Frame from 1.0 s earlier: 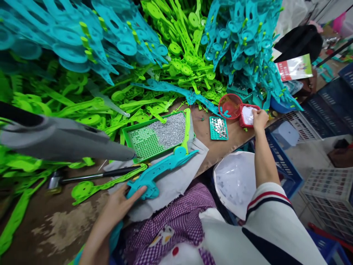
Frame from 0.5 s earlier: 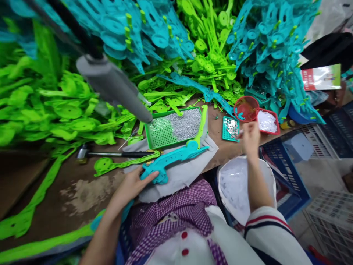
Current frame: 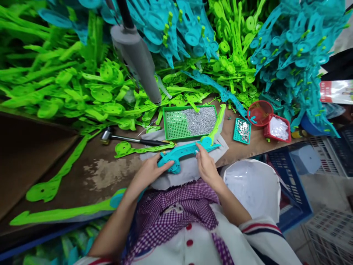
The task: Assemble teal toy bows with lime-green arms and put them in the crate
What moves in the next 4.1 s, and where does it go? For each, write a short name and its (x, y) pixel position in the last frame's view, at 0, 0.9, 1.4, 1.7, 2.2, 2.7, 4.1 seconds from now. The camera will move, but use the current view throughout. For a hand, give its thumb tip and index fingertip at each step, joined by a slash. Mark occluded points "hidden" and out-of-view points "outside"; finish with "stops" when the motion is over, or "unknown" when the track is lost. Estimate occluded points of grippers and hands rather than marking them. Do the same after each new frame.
teal toy bow with lime-green arms: (172, 158) (171, 160) (161, 171) (159, 178) (170, 178) (170, 174) (170, 168)
small hammer with black grip: (132, 140) (132, 140) (132, 140) (132, 140) (130, 138) (163, 180) (236, 171)
right hand: (198, 153)/(195, 144) (193, 153)/(191, 144) (119, 161)/(126, 158) (137, 145)/(138, 147) (125, 138)/(126, 137) (181, 186)/(173, 177) (236, 179)/(234, 186)

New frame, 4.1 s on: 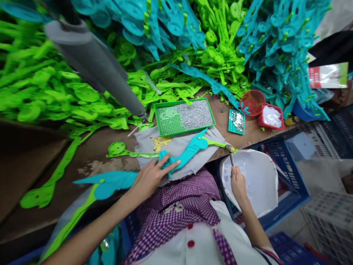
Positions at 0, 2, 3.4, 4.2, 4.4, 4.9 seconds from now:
teal toy bow with lime-green arms: (167, 163) (127, 177) (155, 146) (139, 132) (136, 131) (140, 130)
small hammer with black grip: (233, 162) (106, 153) (122, 150) stops
left hand: (158, 171)/(180, 161) (15, 241)/(10, 241) (137, 156)/(138, 157) (67, 181)/(69, 172) (83, 168)/(77, 156) (145, 134)/(147, 126)
right hand: (233, 169)/(232, 176) (92, 153)/(109, 146) (208, 141)/(204, 134) (198, 111)/(188, 103) (197, 111)/(187, 103) (200, 112)/(191, 105)

